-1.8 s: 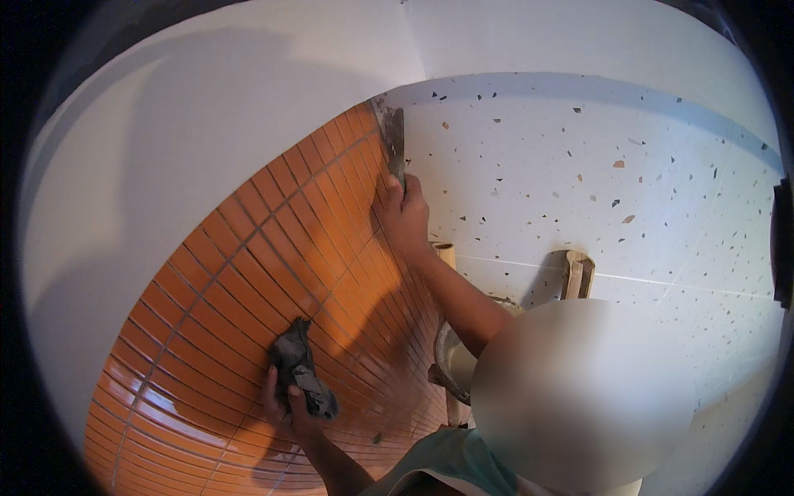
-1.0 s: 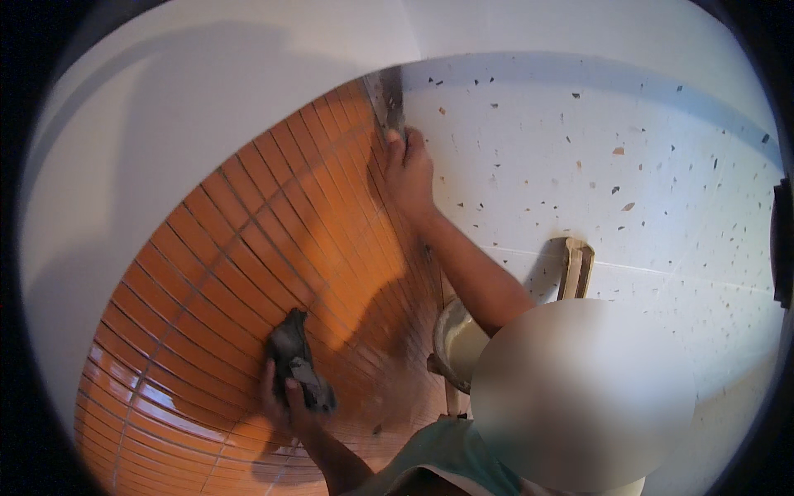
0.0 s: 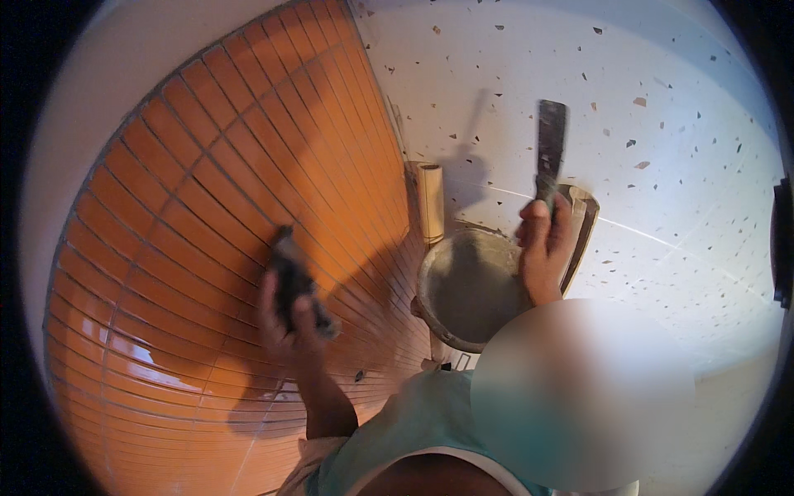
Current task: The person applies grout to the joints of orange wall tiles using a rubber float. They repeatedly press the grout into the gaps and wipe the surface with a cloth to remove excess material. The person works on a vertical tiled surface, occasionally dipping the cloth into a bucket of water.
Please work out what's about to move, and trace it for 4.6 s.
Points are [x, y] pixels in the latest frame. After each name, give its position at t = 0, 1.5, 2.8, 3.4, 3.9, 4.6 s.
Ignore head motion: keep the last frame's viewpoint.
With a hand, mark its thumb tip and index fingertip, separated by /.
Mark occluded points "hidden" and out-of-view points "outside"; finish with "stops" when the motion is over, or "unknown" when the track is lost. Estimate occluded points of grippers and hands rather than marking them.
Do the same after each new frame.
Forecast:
putty knife with green handle: [548, 167] [606, 215] [407, 174] [403, 151] [399, 134] [380, 77]
dark grey cloth: [295, 283] [394, 98] [184, 371] stops
left hand: [297, 294]/[269, 270] [398, 115]/[388, 100] [189, 392]/[174, 394] stops
right hand: [539, 205]/[539, 192] [584, 242]/[594, 234] [404, 196]/[413, 200] [399, 175]/[410, 178] [393, 167]/[409, 167] [379, 106]/[393, 113]

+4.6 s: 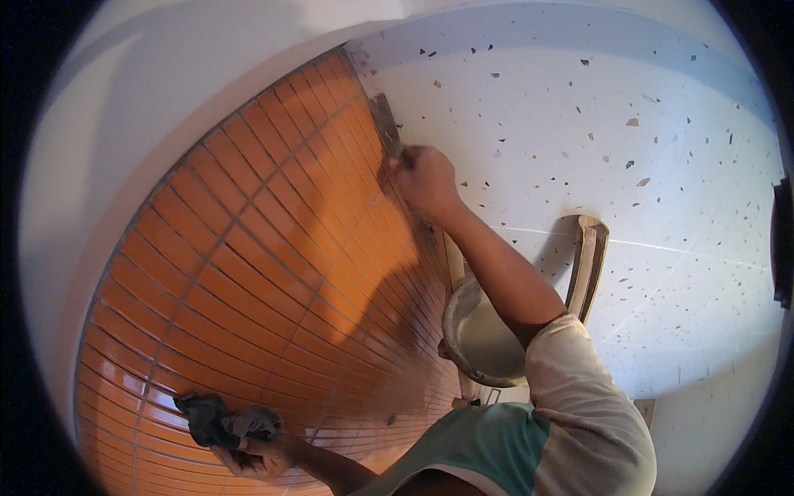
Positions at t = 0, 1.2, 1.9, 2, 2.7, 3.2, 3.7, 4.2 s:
putty knife with green handle: [391, 136] [463, 156] [518, 343] [514, 336] [537, 342] stops
dark grey cloth: [223, 422] [221, 426] [400, 340] [401, 345] [412, 370] [412, 337] [400, 273] [400, 265]
left hand: [229, 441]/[212, 444] [229, 446]/[211, 443] [394, 354]/[382, 343] [396, 354]/[383, 342] [396, 371]/[386, 355] [344, 405]/[327, 391] [227, 482]/[212, 487] [224, 475]/[213, 485]
right hand: [391, 162]/[405, 167] [465, 178]/[470, 181] [516, 348]/[519, 330] [507, 345]/[508, 326] [415, 353]/[417, 347] [403, 320]/[410, 309] [400, 284]/[400, 278] [407, 277]/[403, 273]

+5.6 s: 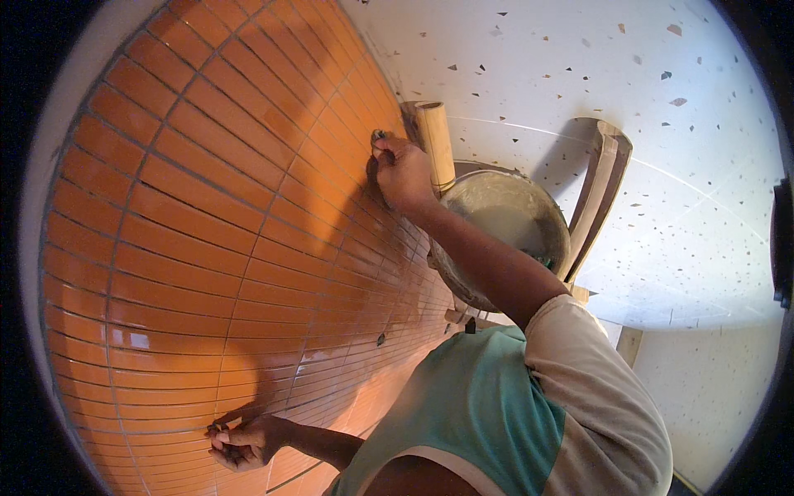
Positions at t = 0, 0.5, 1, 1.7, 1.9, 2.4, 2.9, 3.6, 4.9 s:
dark grey cloth: [377, 140] [340, 19] [387, 80] [366, 42] outside [288, 104] [408, 213] hidden hidden
left hand: [216, 438]/[209, 448] [217, 433]/[208, 446] [220, 436]/[212, 448] [222, 435]/[216, 445] [224, 435]/[214, 446] [337, 325]/[312, 310] [444, 233]/[406, 202] [466, 251]/[429, 212] [481, 238]/[452, 219]
right hand: [383, 157]/[384, 148] [343, 17]/[347, 14] [386, 85]/[384, 76] [362, 50]/[358, 28] [342, 1]/outside [295, 60]/[278, 43] [428, 191]/[409, 162] [443, 247]/[443, 243] [474, 223]/[471, 219]

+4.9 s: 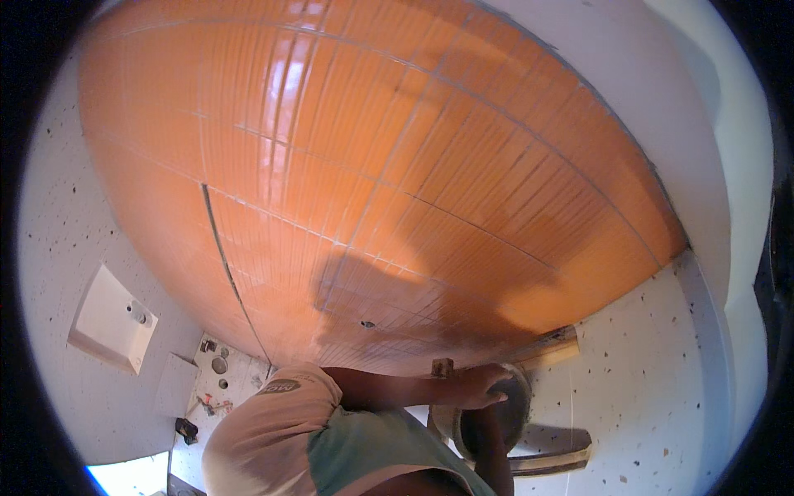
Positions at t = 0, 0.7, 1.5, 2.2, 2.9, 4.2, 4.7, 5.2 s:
dark grey cloth: hidden [508, 400] [484, 422] [488, 413] [492, 405] [519, 400] [500, 405] [521, 407]
left hand: [503, 400]/[507, 377] [511, 385]/[511, 395] [524, 395]/[510, 399] [519, 378]/[507, 376] [516, 390]/[507, 394] [520, 418]/[516, 414] [498, 418]/[502, 406] [508, 427]/[503, 428]
right hand: [491, 392]/[489, 389] [518, 399]/[508, 400] [517, 400]/[503, 394] [472, 405]/[478, 402] [488, 410]/[492, 406] [530, 396]/[529, 394] [520, 389]/[514, 392] [533, 388]/[528, 390]

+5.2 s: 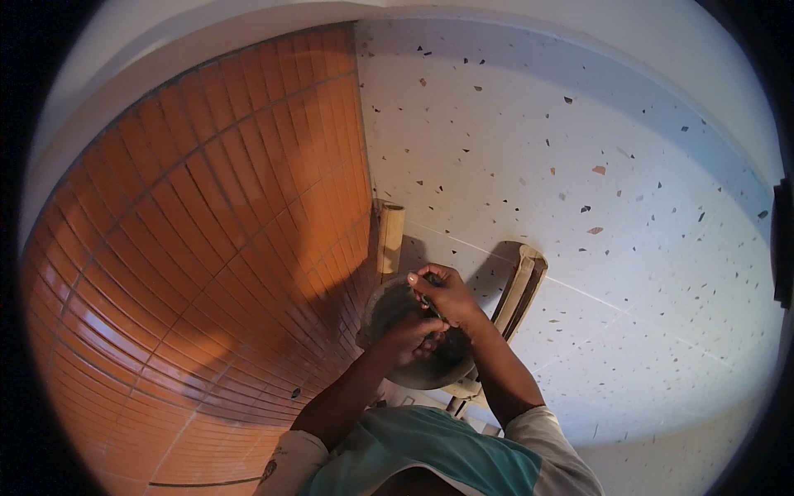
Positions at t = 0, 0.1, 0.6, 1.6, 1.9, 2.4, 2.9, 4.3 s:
dark grey cloth: [429, 300] [424, 303] [428, 295] [431, 270] [430, 272] [413, 250] [405, 227] [366, 138]
left hand: [444, 324]/[445, 327] [446, 322]/[443, 318] [425, 294]/[437, 318] [438, 316]/[434, 297] [418, 276]/[418, 275] [388, 233]/[395, 236] [394, 206]/[410, 210] [397, 135]/[378, 128]
right hand: [412, 281]/[414, 283] [411, 275]/[418, 279] [447, 278]/[421, 263] [416, 260]/[424, 266] [446, 254]/[444, 268] [439, 246]/[440, 224] [445, 169]/[447, 170] [583, 151]/[584, 151]

